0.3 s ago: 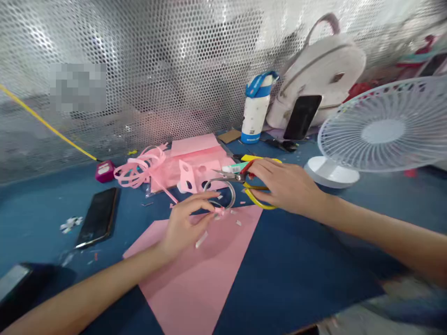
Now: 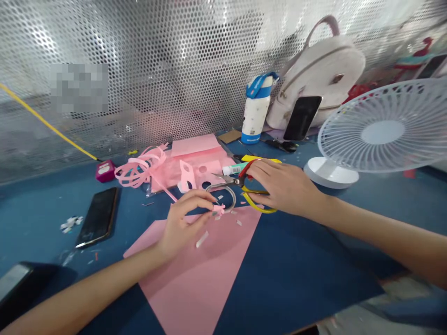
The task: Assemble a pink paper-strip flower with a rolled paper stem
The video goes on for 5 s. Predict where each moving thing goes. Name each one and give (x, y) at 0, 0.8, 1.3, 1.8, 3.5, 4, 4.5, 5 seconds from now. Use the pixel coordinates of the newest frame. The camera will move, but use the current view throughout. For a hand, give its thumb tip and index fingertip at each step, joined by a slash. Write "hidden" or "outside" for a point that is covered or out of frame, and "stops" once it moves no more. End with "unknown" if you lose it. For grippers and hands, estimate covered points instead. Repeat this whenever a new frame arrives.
scissors with red and yellow handles: (242, 183) (237, 187) (238, 190) (235, 196) hidden (376, 172) stops
small rolled pink paper piece: (219, 208) (208, 199) (204, 205) (201, 207) (209, 208) (203, 204) (208, 207) (208, 208)
left hand: (211, 210)/(215, 212) (209, 201)/(206, 200) (205, 198)/(200, 206) (204, 202)/(201, 203) (209, 206)/(212, 210) (206, 196)/(203, 197) (210, 199)/(203, 200) (210, 204)/(206, 203)
right hand: (247, 188)/(251, 179) (242, 193)/(245, 182) (244, 193)/(244, 181) (241, 200)/(242, 188) unknown

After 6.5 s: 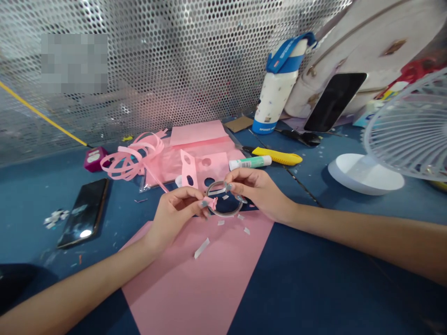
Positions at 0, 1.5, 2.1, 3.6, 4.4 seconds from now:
small rolled pink paper piece: (211, 202) (213, 207) (216, 208) (216, 209) (217, 215)
left hand: (210, 201)/(206, 203) (212, 200)/(209, 207) (214, 201)/(213, 211) (215, 201)/(212, 210) unknown
right hand: (225, 186)/(227, 187) (217, 200)/(222, 205) (218, 195)/(222, 205) (216, 198)/(221, 205) (219, 208)/(227, 202)

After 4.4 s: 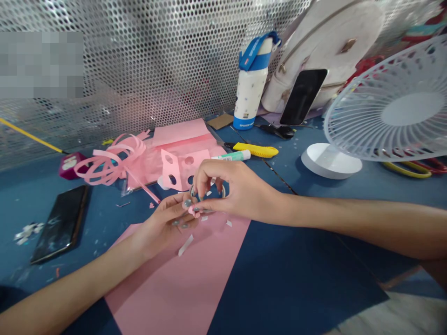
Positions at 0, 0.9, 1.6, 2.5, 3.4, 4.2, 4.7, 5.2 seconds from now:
right hand: (196, 205)/(202, 198) (196, 209)/(200, 208) (194, 207)/(198, 207) (199, 203)/(198, 208) (195, 203)/(197, 204) (196, 205)/(191, 209) stops

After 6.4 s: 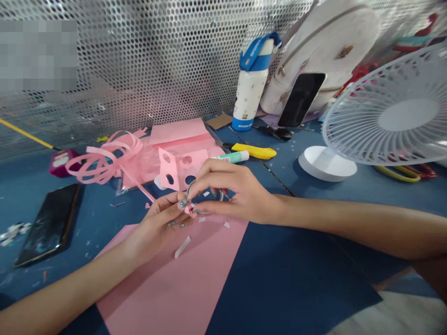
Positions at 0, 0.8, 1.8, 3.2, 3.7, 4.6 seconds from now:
small rolled pink paper piece: (189, 208) (196, 218) (188, 204) (197, 206) (196, 206) (197, 202)
pink paper-strip flower with stem: (107, 158) (107, 158) (107, 158) hidden (26, 132) (24, 137)
right hand: (194, 205)/(192, 205) (193, 209)/(196, 209) (195, 208)/(187, 196) (196, 216)/(193, 206) (195, 214)/(192, 204) (196, 208)/(195, 205)

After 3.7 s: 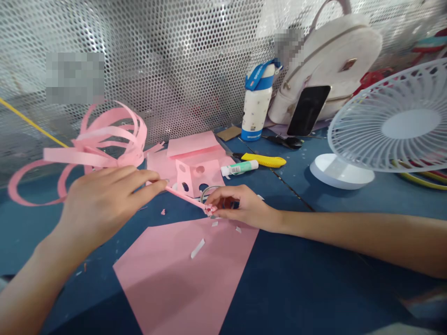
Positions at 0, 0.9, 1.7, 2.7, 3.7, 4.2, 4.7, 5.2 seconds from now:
small rolled pink paper piece: (210, 209) (211, 206) (211, 209) (210, 202) (213, 198) (212, 209) (211, 211) (211, 214)
pink paper-strip flower with stem: (98, 152) (96, 155) (95, 154) (133, 202) (124, 198) (97, 201) (93, 203) (81, 208)
left hand: (138, 182)/(161, 183) (140, 188)/(164, 187) (147, 188)/(167, 190) (178, 209)/(183, 214) (206, 218)/(209, 219) (198, 211)/(205, 213) (198, 212)/(204, 215) (198, 213)/(204, 219)
right hand: (210, 216)/(206, 208) (210, 211)/(209, 208) (210, 212)/(208, 210) (211, 207)/(208, 205) (213, 202)/(211, 198) (212, 213)/(209, 210) (211, 217)/(209, 213) (210, 221)/(209, 215)

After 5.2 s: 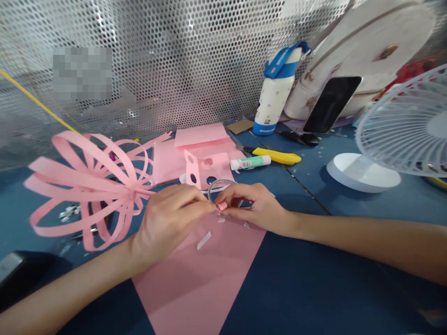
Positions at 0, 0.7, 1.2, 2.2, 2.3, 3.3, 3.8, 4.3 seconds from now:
small rolled pink paper piece: (221, 207) (221, 210) (219, 208) (221, 198) (221, 198) (227, 180) (223, 188) (224, 178)
pink paper-strip flower with stem: (91, 190) (80, 198) (81, 198) (84, 198) (86, 191) (135, 154) (132, 160) (158, 152)
right hand: (220, 214)/(219, 208) (218, 219)/(225, 206) (218, 215)/(225, 209) (220, 204)/(228, 200) (220, 203)/(228, 198) (227, 183)/(232, 184) (221, 191)/(227, 190) (224, 184)/(230, 183)

